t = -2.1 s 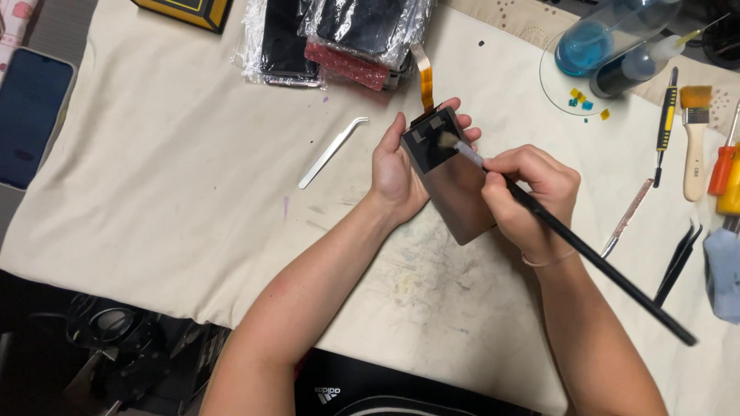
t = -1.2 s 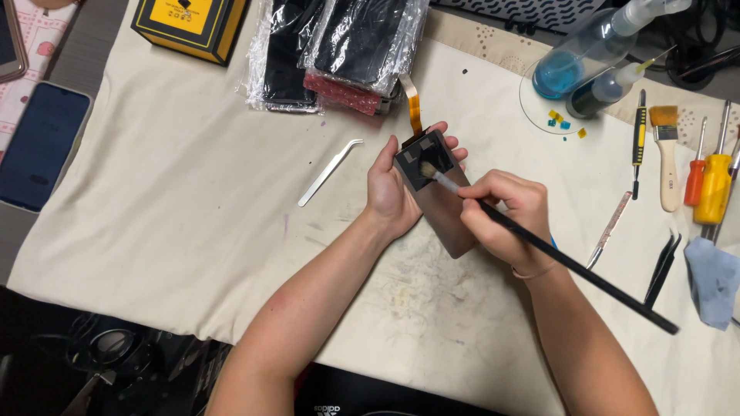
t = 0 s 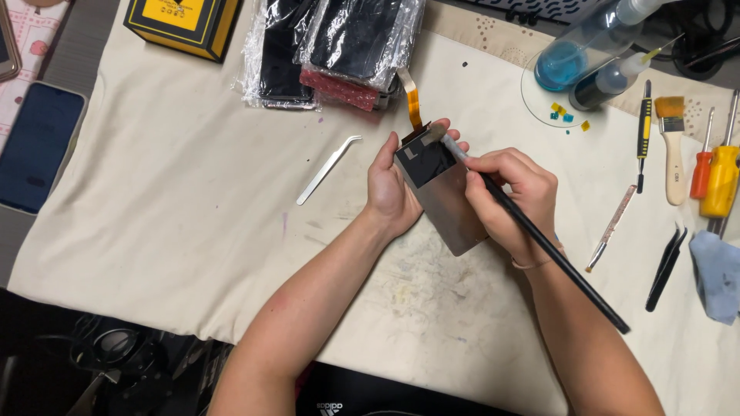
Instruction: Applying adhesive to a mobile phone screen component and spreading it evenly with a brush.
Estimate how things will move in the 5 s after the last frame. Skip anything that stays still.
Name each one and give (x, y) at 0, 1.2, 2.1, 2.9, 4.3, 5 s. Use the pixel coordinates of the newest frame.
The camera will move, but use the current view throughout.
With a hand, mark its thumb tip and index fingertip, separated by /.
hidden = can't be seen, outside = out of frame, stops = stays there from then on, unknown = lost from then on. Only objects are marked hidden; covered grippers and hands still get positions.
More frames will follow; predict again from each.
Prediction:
long black-handled paintbrush: (531, 229) (550, 243) (585, 238) (569, 237) (595, 235) (604, 234)
left hand: (397, 132)/(446, 121) (394, 135)/(442, 122) (394, 134)/(442, 120) (393, 134)/(439, 118) (388, 134)/(433, 116) (388, 135)/(432, 117)
right hand: (475, 172)/(467, 164) (486, 180)/(476, 177) (484, 189)/(472, 189) (477, 190)/(467, 189) (489, 186)/(481, 189) (498, 188)/(487, 189)

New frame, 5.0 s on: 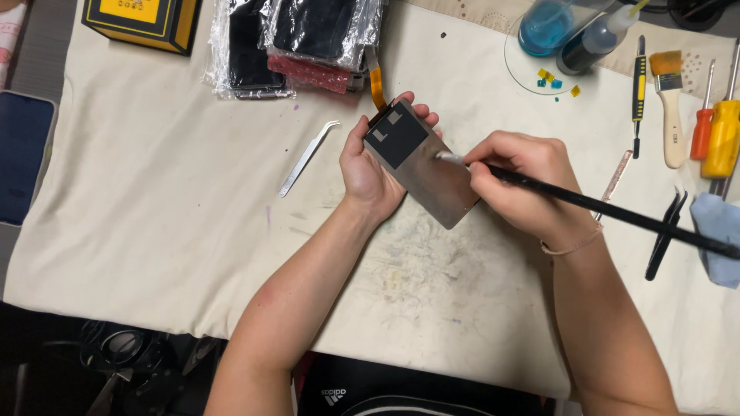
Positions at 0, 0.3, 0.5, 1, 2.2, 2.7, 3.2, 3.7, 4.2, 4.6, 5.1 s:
long black-handled paintbrush: (592, 205) (599, 204) (567, 209) (587, 207) (586, 201) (615, 186) (628, 184) (616, 190) (586, 201) (603, 188) (582, 188)
right hand: (481, 164)/(469, 166) (480, 175)/(476, 179) (464, 172)/(454, 170) (466, 187)/(466, 195) (490, 169)/(481, 171) (506, 185)/(501, 197) (507, 193)/(510, 206) (509, 182)/(492, 182) (479, 168)/(466, 163) (483, 199)/(471, 208) (486, 221)/(467, 230)

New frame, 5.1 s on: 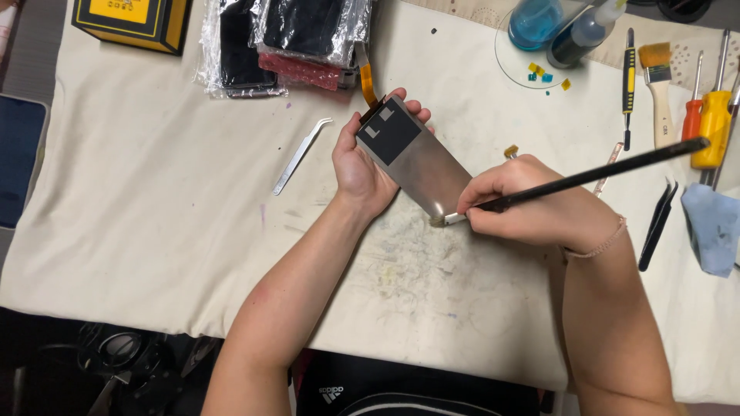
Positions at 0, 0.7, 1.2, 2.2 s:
long black-handled paintbrush: (571, 181) (588, 157) (575, 170) (527, 203)
right hand: (478, 216)/(460, 225) (507, 181)/(491, 190) (493, 163)/(472, 158) (440, 169)/(422, 161)

